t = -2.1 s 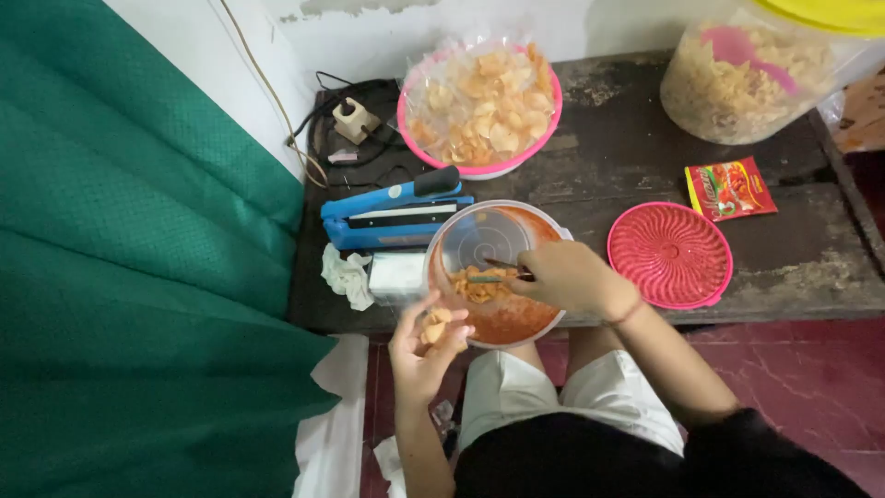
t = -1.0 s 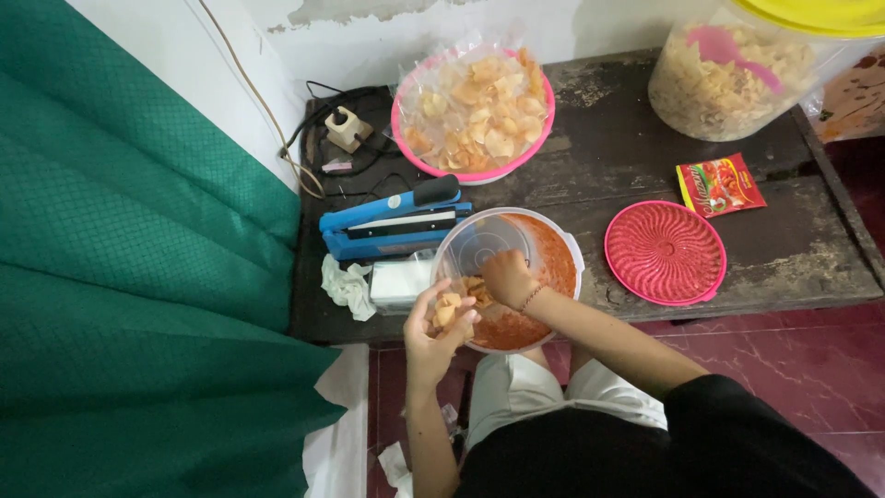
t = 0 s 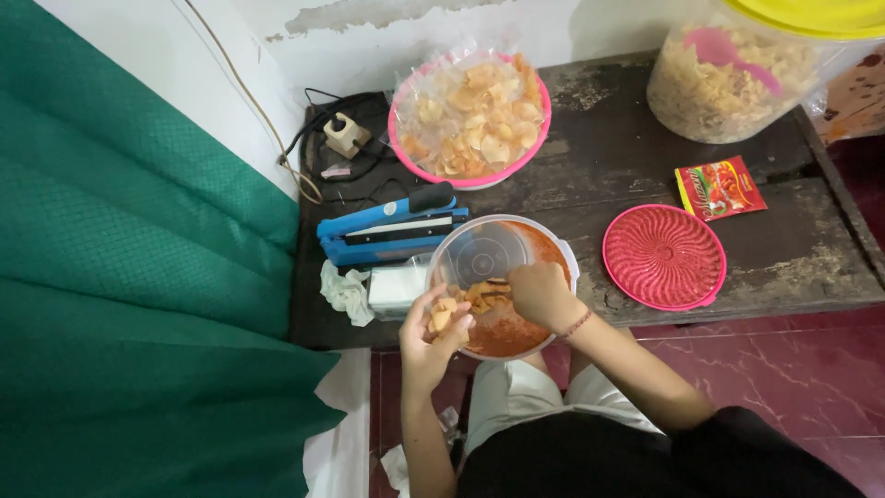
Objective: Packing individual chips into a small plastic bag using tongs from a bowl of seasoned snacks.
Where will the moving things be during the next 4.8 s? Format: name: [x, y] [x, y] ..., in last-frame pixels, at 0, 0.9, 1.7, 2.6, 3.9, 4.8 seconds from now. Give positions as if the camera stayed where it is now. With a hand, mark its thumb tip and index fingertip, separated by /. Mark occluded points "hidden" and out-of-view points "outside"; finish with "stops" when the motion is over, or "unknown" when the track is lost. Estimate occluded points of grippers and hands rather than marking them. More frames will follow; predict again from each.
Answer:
black metal tongs: [501, 288] [538, 248] [532, 279] [510, 280] [497, 304] [491, 301]
small clear bag of chips: [441, 313] [449, 315] [474, 316] [416, 306] [423, 308] [432, 302]
seasoned chip: hidden [495, 238] [483, 271] hidden hidden hidden
left hand: [469, 320]/[444, 286] [477, 326]/[452, 287] [504, 328]/[484, 284] [448, 316]/[411, 278] [439, 312]/[414, 281] [448, 309]/[427, 280]
right hand: [515, 291]/[524, 292] [557, 263]/[555, 253] [548, 295]/[541, 280] [525, 292]/[529, 284] [514, 289]/[516, 295] [507, 287]/[509, 292]

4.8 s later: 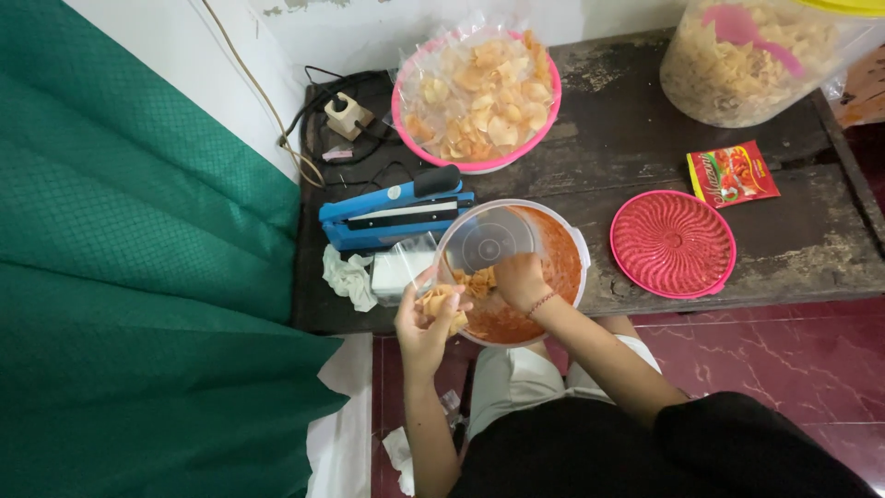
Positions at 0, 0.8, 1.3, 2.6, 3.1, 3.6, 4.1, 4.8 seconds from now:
black metal tongs: [492, 288] [492, 288] [494, 285] [528, 260] [524, 264] [528, 238] [492, 274] [590, 254]
small clear bag of chips: [434, 290] [431, 290] [433, 290] [478, 305] [475, 303] [441, 292] [422, 296] [434, 305]
left hand: [451, 298]/[429, 268] [451, 298]/[425, 269] [452, 300]/[424, 267] [503, 321]/[485, 269] [502, 320]/[484, 270] [480, 309]/[449, 271] [440, 293]/[419, 270] [437, 302]/[443, 281]
right hand: [509, 274]/[511, 279] [512, 273]/[515, 283] [513, 269]/[514, 281] [543, 275]/[530, 262] [537, 275]/[525, 267] [533, 261]/[528, 246] [498, 286]/[511, 281] [576, 267]/[595, 225]

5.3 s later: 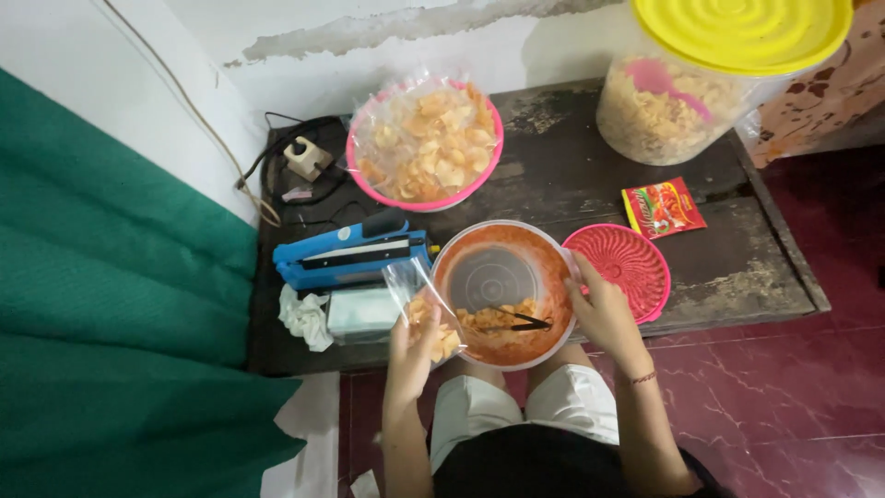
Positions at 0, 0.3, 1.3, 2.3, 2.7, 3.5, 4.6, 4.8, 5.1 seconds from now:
clear round tub with orange seasoning: [503, 295] [525, 271] [517, 248] stops
small clear bag of chips: [426, 315] [453, 277] [450, 255] [385, 317] [369, 308] [371, 279] stops
blue heat sealer: [351, 256] [351, 256] [351, 256] [351, 256] [351, 256] [351, 256] [332, 249] stops
left hand: [438, 309]/[437, 295] [461, 275]/[460, 265] [457, 239]/[455, 239] [386, 299]/[398, 306] [353, 274]/[371, 303] [366, 251]/[375, 260] stops
right hand: [565, 287]/[568, 256] [587, 262]/[592, 240] [576, 232]/[579, 214] [380, 292]/[372, 283] [369, 282]/[367, 272] [370, 248]/[370, 245] [369, 229]/[361, 205] [374, 231]/[366, 209] [378, 233]/[371, 211]

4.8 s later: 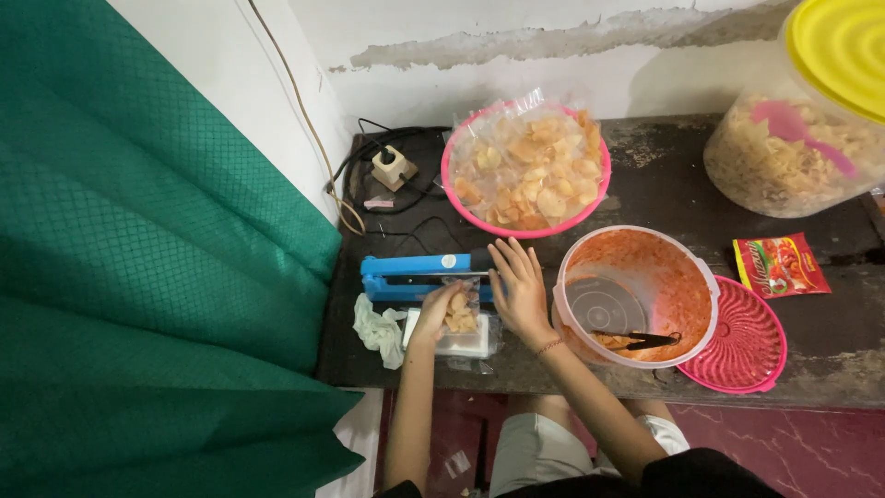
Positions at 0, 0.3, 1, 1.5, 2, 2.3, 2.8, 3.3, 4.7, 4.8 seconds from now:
blue heat sealer: [436, 277] [435, 277] [435, 277] [436, 277] [436, 278] [435, 278] [436, 278] [437, 277] [481, 324] [481, 324]
left hand: [463, 279]/[466, 287] [463, 279]/[469, 286] [465, 276]/[465, 289] [463, 277]/[467, 287] [466, 275]/[466, 293] [444, 260]/[467, 291] [448, 259]/[462, 285] [448, 261]/[459, 285] [439, 268]/[459, 272] [446, 283]/[466, 281]
right hand: [491, 269]/[487, 245] [493, 271]/[490, 246] [494, 273]/[491, 249] [494, 275]/[491, 249] [490, 289]/[492, 252] [489, 292]/[493, 252] [491, 292]/[493, 252] [489, 291]/[493, 251] [510, 340]/[508, 300] [510, 346]/[518, 303]

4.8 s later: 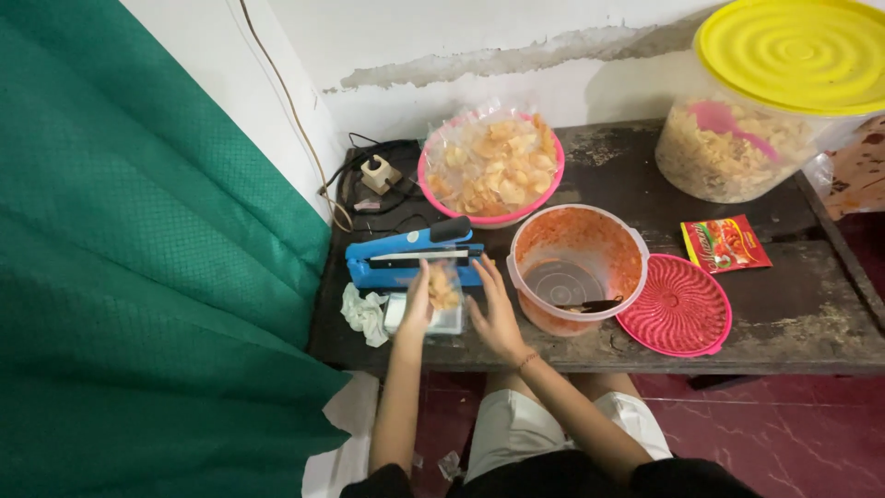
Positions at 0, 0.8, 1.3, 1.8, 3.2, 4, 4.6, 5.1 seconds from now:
small clear bag of chips: [442, 285] [482, 279] [504, 237] [470, 147] [468, 202] [441, 175] [437, 182] [437, 182]
left hand: [422, 259]/[443, 261] [498, 303]/[488, 295] [518, 252]/[494, 225] [470, 151]/[463, 140] [459, 191]/[450, 176] [430, 173]/[431, 163] [424, 314]/[421, 296] [420, 313]/[410, 299]
right hand: [469, 300]/[473, 259] [503, 300]/[508, 283] [528, 246]/[532, 229] [483, 154]/[486, 136] [485, 189]/[489, 188] [452, 177]/[454, 169] [453, 311]/[445, 293] [443, 315]/[461, 299]

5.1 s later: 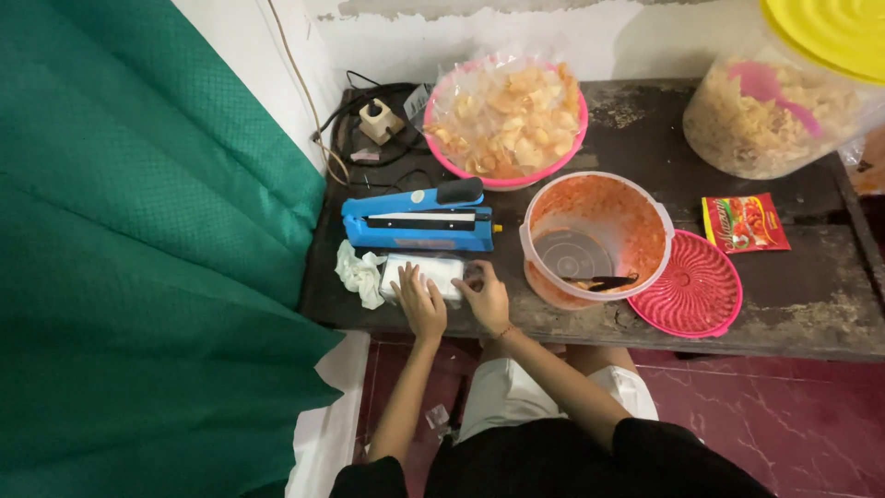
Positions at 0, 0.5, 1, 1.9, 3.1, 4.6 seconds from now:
clear round tub with orange seasoning: [596, 239] [596, 239] [596, 239] [596, 239] [595, 272] [572, 245]
empty small clear plastic bag: hidden hidden [457, 280] [502, 299] [577, 375] [571, 346]
left hand: [429, 279]/[419, 264] [429, 277]/[420, 264] [430, 277]/[422, 263] [435, 284]/[442, 264] [588, 384]/[592, 378] [578, 356]/[581, 354]
right hand: [454, 282]/[473, 266] [471, 286]/[477, 263] [473, 284]/[474, 281] [533, 306]/[525, 301] [661, 322]/[664, 288] [631, 294]/[629, 261]

